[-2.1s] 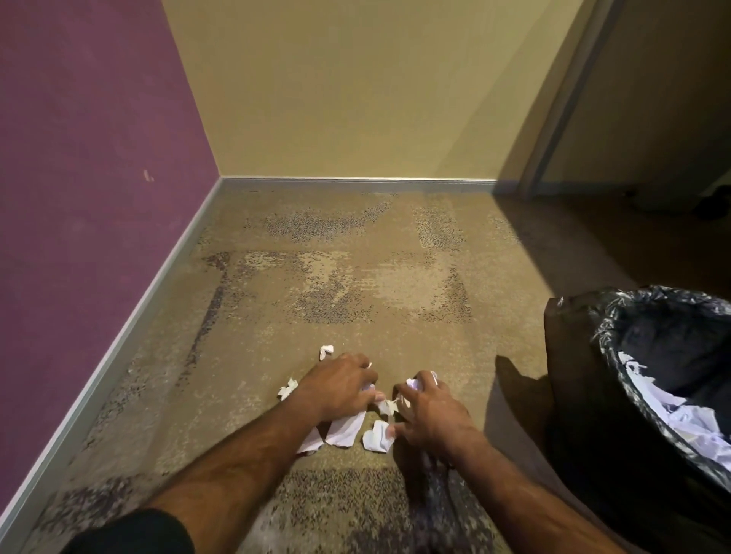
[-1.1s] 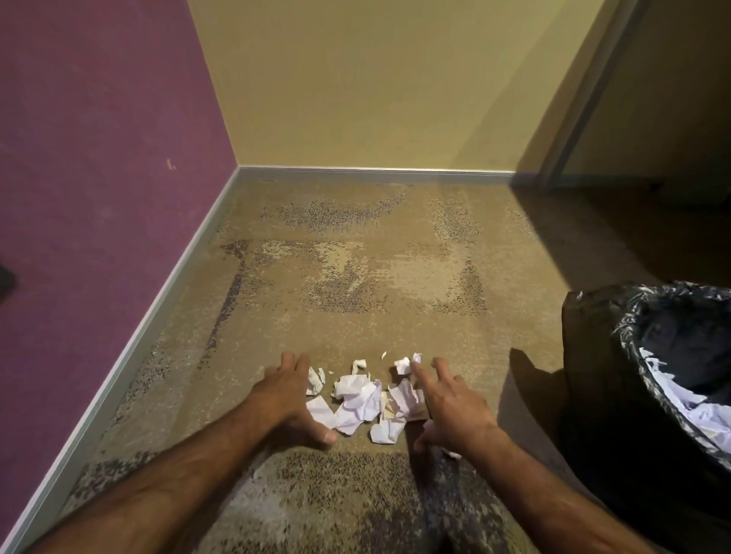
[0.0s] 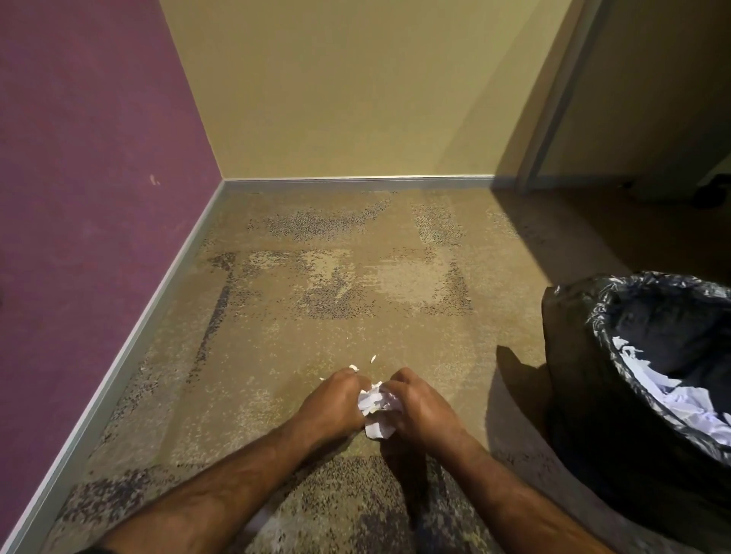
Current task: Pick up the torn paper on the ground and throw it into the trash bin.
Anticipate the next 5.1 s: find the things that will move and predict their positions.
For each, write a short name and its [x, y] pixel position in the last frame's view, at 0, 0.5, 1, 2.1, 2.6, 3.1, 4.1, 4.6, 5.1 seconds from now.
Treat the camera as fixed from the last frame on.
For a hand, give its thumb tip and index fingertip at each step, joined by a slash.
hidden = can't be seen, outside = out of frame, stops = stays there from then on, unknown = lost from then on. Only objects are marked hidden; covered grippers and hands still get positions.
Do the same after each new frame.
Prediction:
large bunch of torn paper: [377, 402] [399, 347] [659, 279] hidden hidden hidden hidden hidden hidden
small bunch of torn paper: hidden [395, 430] [395, 430] [395, 430] [395, 430] [379, 420] [329, 440] [382, 435] [382, 442]
left hand: [387, 411]/[365, 403] [382, 350]/[391, 352] [612, 295]/[624, 297] [564, 276]/[546, 200] [367, 344]/[362, 300] [366, 374]/[368, 343] [339, 391]/[341, 397] [346, 382]/[351, 385] [316, 431]/[315, 436]
right hand: [382, 415]/[380, 393] [413, 347]/[408, 344] [664, 305]/[664, 288] [549, 277]/[594, 208] [418, 360]/[453, 313] [376, 409]/[414, 388] [330, 450]/[327, 433] [389, 409]/[384, 395] [371, 441]/[385, 421]

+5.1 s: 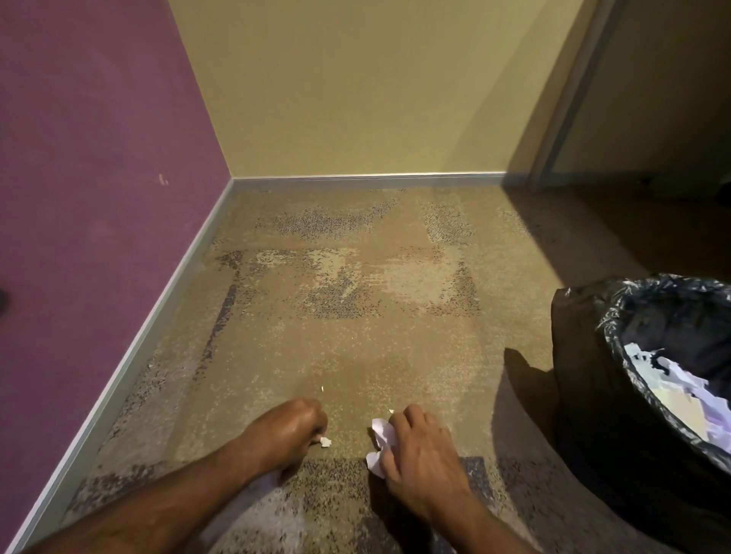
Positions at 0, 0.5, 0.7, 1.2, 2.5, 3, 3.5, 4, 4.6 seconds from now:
small bunch of torn paper: [384, 445] [375, 432] [378, 419] [389, 404] [599, 304] outside hidden hidden hidden
left hand: [319, 432]/[318, 436] [323, 437]/[325, 440] [325, 411]/[325, 422] [311, 388]/[318, 393] [496, 302]/[495, 308] outside [672, 292]/[688, 228] [454, 308]/[461, 261] [395, 405]/[397, 389]
right hand: [372, 444]/[388, 423] [377, 442]/[376, 431] [383, 430]/[383, 423] [392, 412]/[393, 406] [596, 292]/[591, 294] outside [703, 306]/outside [507, 302]/[532, 250] [478, 387]/[494, 345]

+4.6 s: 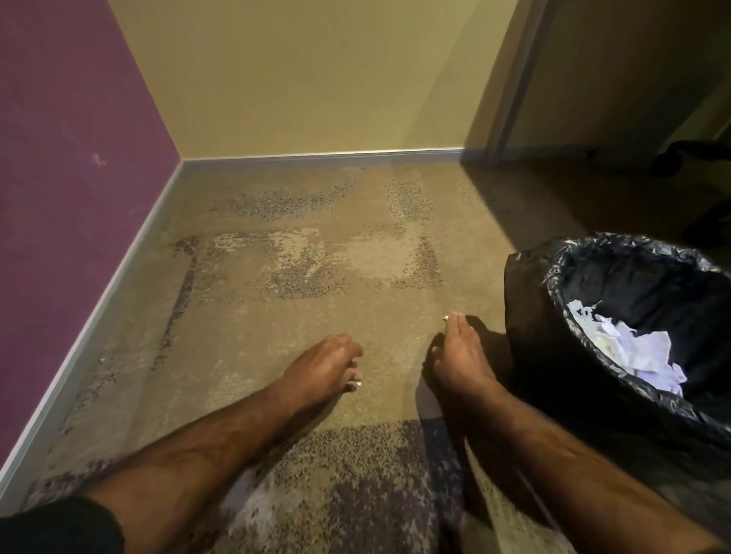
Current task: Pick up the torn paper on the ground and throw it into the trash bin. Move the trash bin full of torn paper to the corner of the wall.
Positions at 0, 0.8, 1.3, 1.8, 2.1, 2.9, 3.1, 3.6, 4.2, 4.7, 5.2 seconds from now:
trash bin with black liner: [628, 343] [628, 343] [628, 343] [628, 343] [628, 343] [611, 348] [609, 342] [497, 243] [274, 113] [229, 120] [224, 167]
left hand: [361, 376]/[363, 361] [364, 378]/[363, 383] [388, 343]/[384, 342] [508, 252]/[501, 256] [623, 272]/[629, 273] [561, 275]/[556, 267] [552, 271]/[549, 263] [378, 99]/[363, 83] outside [103, 13]/[99, 15] [146, 116]/[154, 115]
right hand: [439, 352]/[454, 312] [451, 338]/[443, 333] [436, 339]/[432, 323] [533, 251]/[526, 243] [672, 278]/[669, 271] outside outside [674, 89]/[674, 101] outside [252, 5]/[265, 9] [251, 101]/[253, 102]

